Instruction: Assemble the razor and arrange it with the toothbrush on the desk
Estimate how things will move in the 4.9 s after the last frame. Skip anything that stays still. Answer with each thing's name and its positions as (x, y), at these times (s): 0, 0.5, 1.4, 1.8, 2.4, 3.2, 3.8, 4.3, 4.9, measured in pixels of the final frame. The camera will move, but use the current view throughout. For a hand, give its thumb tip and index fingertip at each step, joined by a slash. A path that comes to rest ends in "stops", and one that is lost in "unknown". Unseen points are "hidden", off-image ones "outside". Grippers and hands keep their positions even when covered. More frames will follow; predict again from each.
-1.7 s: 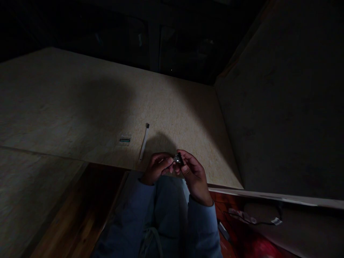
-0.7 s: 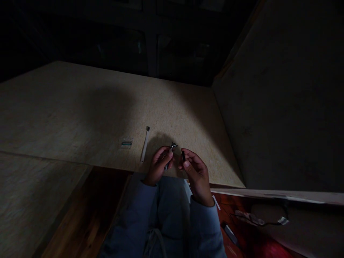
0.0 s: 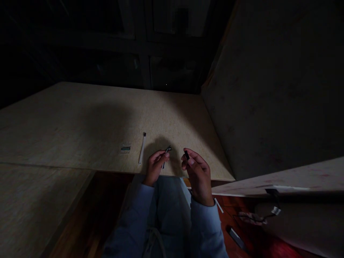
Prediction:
white toothbrush: (142, 148) (142, 148) (142, 145) (144, 145) (166, 154) (172, 165) (170, 164) (175, 168) (171, 161)
left hand: (169, 154)/(168, 152) (171, 152)/(170, 153) (148, 146)/(145, 143) (147, 151)/(146, 146) (164, 157)/(170, 159) (171, 167)/(175, 166) (170, 166)/(174, 165) (175, 172)/(178, 170) (172, 166)/(174, 163)

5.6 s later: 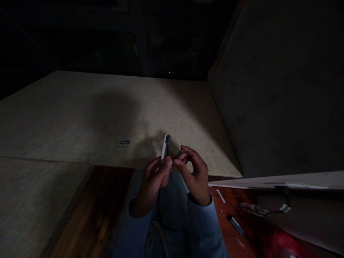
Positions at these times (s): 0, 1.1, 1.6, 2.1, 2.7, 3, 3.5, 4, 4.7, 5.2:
dark razor cartridge with green strip: (180, 154) (170, 161) (169, 167) (181, 156) (190, 152) (187, 154) (185, 154) (188, 152) stops
white toothbrush: (163, 158) (155, 156) (158, 158) (164, 161) (174, 167) (172, 165) (170, 162) (175, 168) stops
left hand: (171, 158)/(170, 167) (165, 155)/(163, 164) (165, 159)/(167, 167) (164, 157)/(175, 168) (174, 166)/(179, 174) (172, 164)/(177, 171) (171, 162)/(172, 175) (173, 166)/(179, 176) (172, 165)/(174, 177) (170, 166)/(179, 176)
right hand: (176, 160)/(180, 148) (171, 165)/(172, 161) (170, 177)/(169, 159) (179, 164)/(181, 150) (189, 158)/(188, 146) (187, 159)/(185, 147) (184, 159)/(184, 147) (187, 159)/(187, 147) (186, 159)/(187, 146) (190, 159)/(188, 147)

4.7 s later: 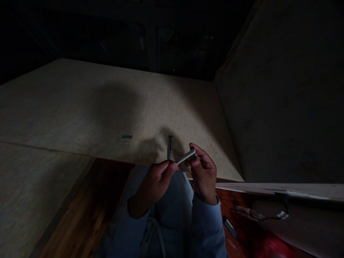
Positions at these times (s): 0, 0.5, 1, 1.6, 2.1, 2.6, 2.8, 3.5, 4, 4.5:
dark razor cartridge with green strip: (192, 153) (194, 153) (195, 153) (193, 155) (194, 152) (194, 153) (192, 153) (192, 153) (199, 151) (229, 155)
white toothbrush: (177, 164) (176, 167) (182, 171) (173, 160) (178, 168) (161, 155) (156, 151) (152, 143) (175, 144) (207, 149)
left hand: (176, 164)/(177, 176) (174, 164)/(182, 175) (181, 168)/(185, 179) (173, 159)/(178, 168) (177, 167)/(180, 178) unknown
right hand: (191, 158)/(191, 146) (195, 159)/(193, 147) (195, 161)/(192, 148) (194, 161)/(191, 148) (195, 160)/(191, 147) (194, 158)/(192, 147) (191, 158)/(191, 146) (190, 158)/(191, 146) (197, 156)/(200, 145) (230, 160)/(229, 152)

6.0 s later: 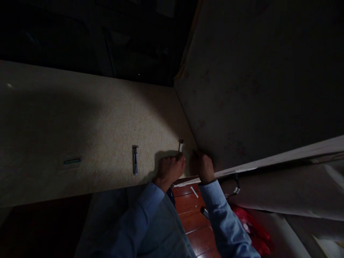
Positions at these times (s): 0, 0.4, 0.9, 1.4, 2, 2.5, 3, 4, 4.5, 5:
clear plastic cartridge case: (72, 162) (72, 162) (72, 162) (72, 162) (72, 164) (74, 170) (102, 186) (176, 162) (187, 158) (186, 161)
dark razor cartridge with green strip: (72, 161) (72, 161) (72, 161) (72, 161) (72, 163) (75, 169) (102, 184) (171, 180) (185, 182) (182, 171)
left hand: (183, 160)/(182, 157) (181, 161)/(183, 159) (180, 158)/(180, 155) (165, 165)/(169, 159) (80, 169)/(69, 155) (85, 171)/(71, 155) (112, 187)/(101, 166) (172, 168)/(177, 149) (193, 165)/(190, 151) (143, 156)/(136, 147)
right hand: (195, 156)/(191, 156) (196, 158)/(192, 157) (186, 167)/(183, 166) (186, 171)/(185, 168) (185, 172)/(185, 168) (183, 176)/(183, 171) (108, 189)/(101, 183) (173, 183)/(172, 183) (186, 185)/(185, 186) (182, 176)/(182, 175)

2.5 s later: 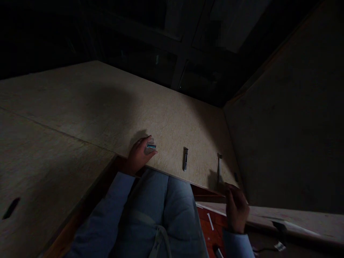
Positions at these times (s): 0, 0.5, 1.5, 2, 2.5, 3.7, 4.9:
metal razor handle: (185, 158) (185, 158) (185, 158) (185, 158) (185, 158) (179, 160) (184, 165)
clear plastic cartridge case: (150, 147) (173, 165) (223, 173) (228, 177) stops
dark razor cartridge with green strip: (151, 146) (175, 163) (225, 185) (232, 194) (233, 183) (193, 161) (194, 158)
left hand: (155, 151)/(152, 137) (176, 168)/(178, 151) (218, 177)/(227, 163) (233, 185)/(232, 171) (194, 156)/(190, 148) (190, 160)/(191, 162) (191, 163)/(191, 155)
right hand: (226, 189)/(224, 186) (179, 168)/(176, 162) (226, 188)/(226, 187) (233, 197)/(231, 197) (232, 187)/(232, 186) (194, 164)/(193, 161) (194, 164)/(197, 153)

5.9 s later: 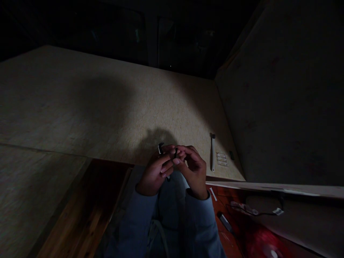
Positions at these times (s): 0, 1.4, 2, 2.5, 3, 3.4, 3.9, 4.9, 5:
metal razor handle: (164, 161) (170, 160) (170, 166) (170, 168) (169, 170) (171, 170) (168, 170) (177, 165) (178, 164)
dark razor cartridge with green strip: (175, 153) (183, 158) (182, 163) (182, 165) (181, 168) (183, 167) (180, 166) (189, 160) (193, 157)
left hand: (175, 152)/(176, 147) (173, 153)/(176, 170) (174, 161)/(170, 177) (175, 165)/(167, 180) (175, 169)/(170, 180) (179, 170)/(176, 181) (175, 169)/(171, 177) (179, 165)/(181, 166) (179, 165)/(181, 164)
right hand: (174, 159)/(176, 148) (181, 168)/(183, 150) (181, 176)/(180, 154) (180, 179)/(180, 157) (180, 180)/(180, 159) (182, 178)/(181, 159) (180, 178)/(177, 159) (191, 168)/(187, 153) (195, 166)/(190, 151)

